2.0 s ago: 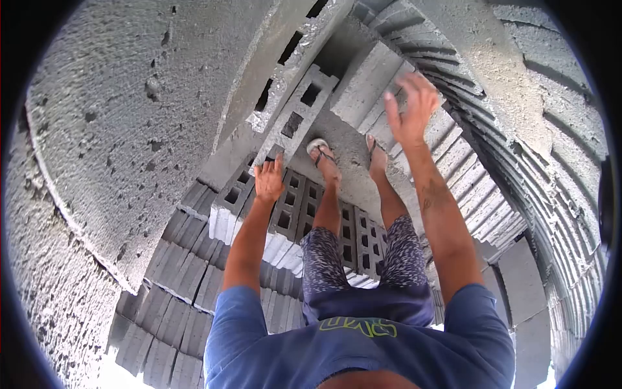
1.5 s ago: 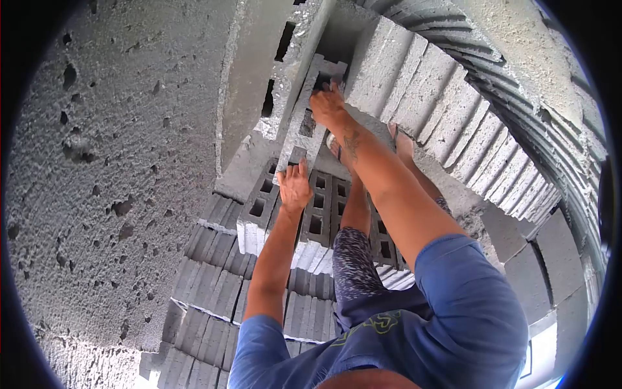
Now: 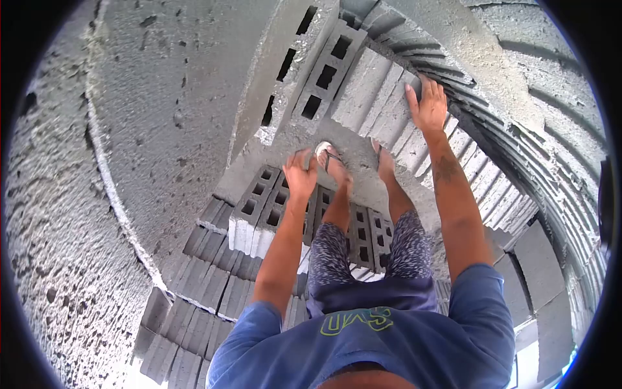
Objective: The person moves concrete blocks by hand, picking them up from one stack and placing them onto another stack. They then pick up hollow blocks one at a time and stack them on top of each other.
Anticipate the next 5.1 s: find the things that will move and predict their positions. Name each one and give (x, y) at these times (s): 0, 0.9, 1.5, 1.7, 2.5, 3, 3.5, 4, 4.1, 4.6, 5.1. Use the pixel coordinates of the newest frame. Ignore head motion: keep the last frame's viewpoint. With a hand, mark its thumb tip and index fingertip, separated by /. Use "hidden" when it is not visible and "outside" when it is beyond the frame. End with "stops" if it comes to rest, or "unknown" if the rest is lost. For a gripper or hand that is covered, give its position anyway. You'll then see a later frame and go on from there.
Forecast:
gray hollow concrete block: (362, 89) (339, 122) (335, 132) (335, 133) (351, 92) stops
gray hollow concrete block: (385, 102) (385, 102) (385, 102) (385, 102) (394, 108) (373, 136) (357, 148) (363, 145) (370, 133) (380, 105) (380, 105)
gray hollow concrete block: (402, 121) (402, 121) (402, 121) (402, 121) (402, 121) (402, 121) (402, 121) (402, 121) (402, 121) (402, 121) (393, 179)
left hand: (315, 158)/(309, 150) (329, 152)/(321, 162) (324, 174)/(311, 184) (324, 177)/(313, 187) (349, 188)/(345, 183) (366, 162)/(357, 167) (349, 182)/(329, 184) (346, 189)/(329, 185) (351, 178)/(332, 173) (378, 192)/(365, 189) (400, 188)/(386, 186)
right hand: (407, 88)/(421, 75) (341, 134)/(348, 133) (344, 113)/(345, 109) (346, 115)/(346, 113) (404, 79)/(422, 84) (380, 141)/(372, 128) (371, 136)/(373, 125) (373, 132)/(378, 121) (380, 121)/(387, 109) (431, 112)/(446, 98) (400, 142)/(417, 145)

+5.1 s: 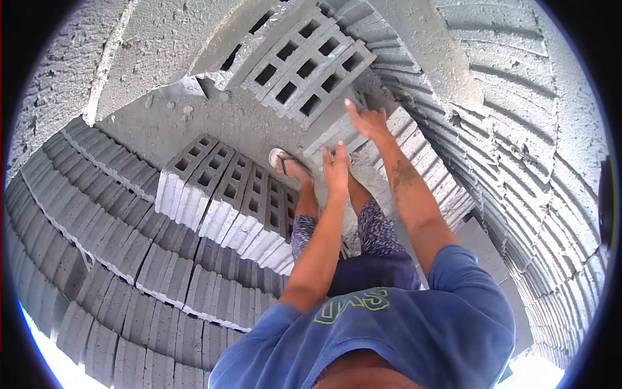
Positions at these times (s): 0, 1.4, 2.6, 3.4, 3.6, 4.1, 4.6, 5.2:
gray hollow concrete block: (336, 129) (345, 115) (351, 101) stops
gray hollow concrete block: (392, 126) (392, 126) (392, 126) (363, 142) (349, 161) (336, 167) (364, 139) (366, 122)
left hand: (341, 142)/(326, 148) (329, 148)/(319, 149) (304, 118)/(296, 128) (380, 171)/(357, 170) (367, 173)/(340, 185) (335, 192)/(316, 193) (347, 171)/(335, 170) (376, 205)/(367, 198)
right hand: (346, 104)/(361, 117) (364, 107)/(374, 94) (338, 80)/(343, 76) (387, 127)/(395, 131) (369, 158)/(372, 159) (349, 150)/(356, 138) (375, 134)/(384, 119) (415, 129)/(423, 129)

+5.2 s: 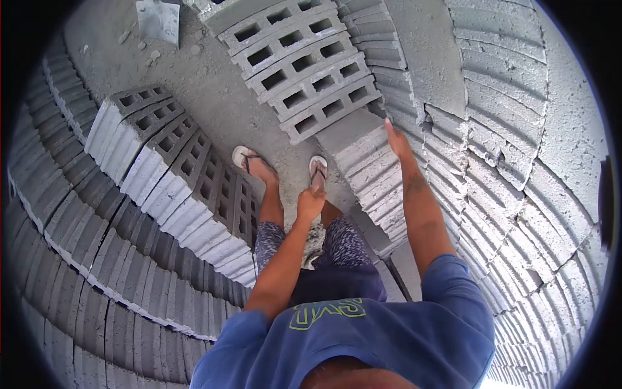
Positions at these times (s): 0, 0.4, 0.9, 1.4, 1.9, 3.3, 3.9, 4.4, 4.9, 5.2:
gray hollow concrete block: (352, 136) (330, 160) (302, 166) (328, 150) (343, 130) stops
gray hollow concrete block: (364, 159) (364, 159) (364, 159) (364, 159) (364, 159) (350, 165) (352, 150) stops
gray hollow concrete block: (372, 173) (372, 173) (372, 173) (372, 173) (372, 173) (372, 173) (372, 173) (348, 214) (329, 205) (326, 201)
left hand: (325, 193)/(315, 186) (350, 184)/(328, 178) (300, 191)/(273, 201) (309, 179)/(283, 176) (329, 218)/(317, 212) (330, 196)/(314, 190) (358, 229)/(348, 220) (355, 222)/(327, 225) (328, 226)/(311, 226) (321, 225)/(308, 223)
right hand: (386, 121)/(390, 127) (358, 145)/(361, 155) (322, 158)/(332, 144) (344, 149)/(356, 138) (395, 141)/(396, 146) (362, 165)/(372, 155) (401, 166)/(399, 168) (361, 193)/(365, 188) (348, 192)/(357, 173) (341, 194)/(348, 180)

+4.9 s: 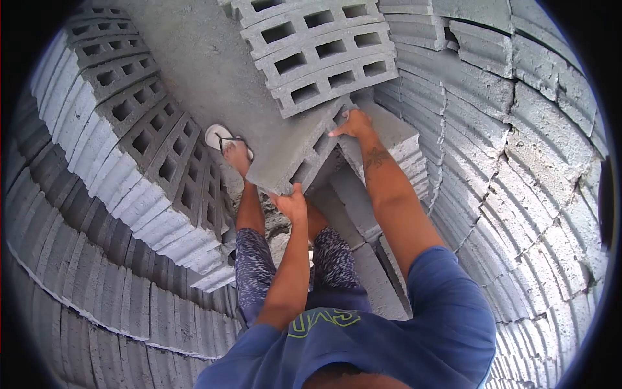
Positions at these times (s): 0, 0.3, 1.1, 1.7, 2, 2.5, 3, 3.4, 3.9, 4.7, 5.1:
gray hollow concrete block: (299, 149) (296, 147) (349, 106) stops
gray hollow concrete block: (389, 134) (389, 134) (389, 134) (352, 161) (330, 166) (315, 164) (347, 154) (353, 132) stops
gray hollow concrete block: (403, 161) (403, 161) (403, 161) (403, 161) (403, 161) (403, 161) (403, 161) (403, 161) (370, 183) (329, 181) (359, 164)
left hand: (296, 183)/(271, 182) (287, 182)/(268, 178) (320, 161)/(295, 145) (351, 205)/(334, 195) (332, 201)/(305, 199) (312, 199)/(285, 198) (318, 185)/(299, 182) (323, 207)/(308, 192) (352, 210)/(333, 210) (291, 203)/(296, 195) (302, 179)/(308, 175)
right hand: (331, 136)/(344, 115) (319, 141)/(331, 124) (407, 126)/(432, 118) (387, 147)/(387, 154) (338, 182)/(348, 180) (335, 156)/(344, 142) (365, 153)/(377, 144) (420, 158)/(428, 158) (393, 189)/(391, 186) (346, 176)/(356, 163) (380, 163)/(395, 155)

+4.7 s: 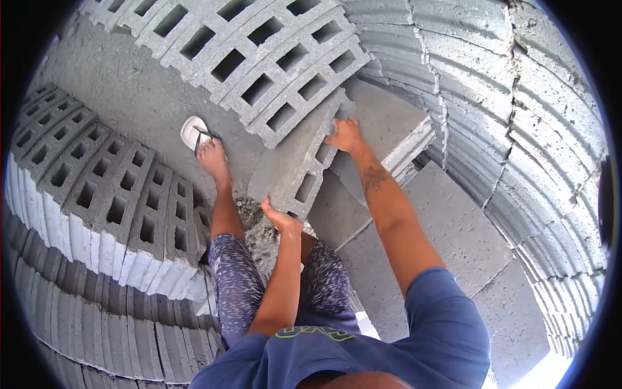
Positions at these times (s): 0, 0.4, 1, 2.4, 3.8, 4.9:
gray hollow concrete block: (303, 156) (332, 123) (342, 111) stops
gray hollow concrete block: (387, 122) (387, 122) (376, 154) (360, 135) stops
left hand: (263, 198)/(271, 185) (266, 165)/(278, 157) (327, 196)/(336, 193) (268, 184)/(277, 184) outside/(134, 375) unknown
right hand: (324, 143)/(333, 124) (357, 113)/(375, 96) (411, 126)/(414, 132) (390, 146)/(408, 130) outside/(530, 382) unknown

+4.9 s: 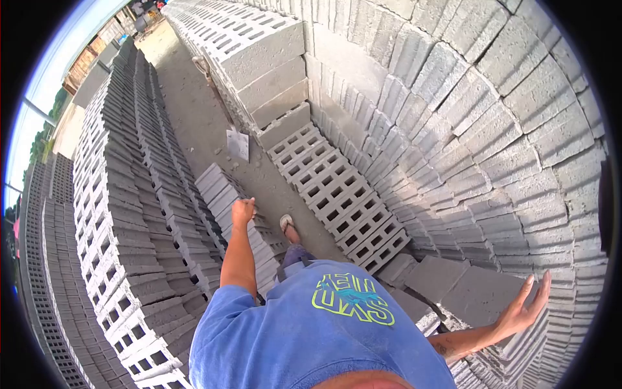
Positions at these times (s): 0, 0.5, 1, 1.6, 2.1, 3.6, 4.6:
left hand: (255, 200)/(255, 206) (212, 209)/(214, 212) (210, 204)/(211, 206) (245, 122)/(249, 123) (264, 135)/(266, 136) (352, 227)/(355, 226) (365, 284)/(370, 284)
right hand: (535, 277)/(548, 272) (386, 14)/(393, 1) outside (293, 223)/(297, 234) (249, 234)/(246, 239) (177, 383)/(171, 385) (179, 384)/(175, 388)

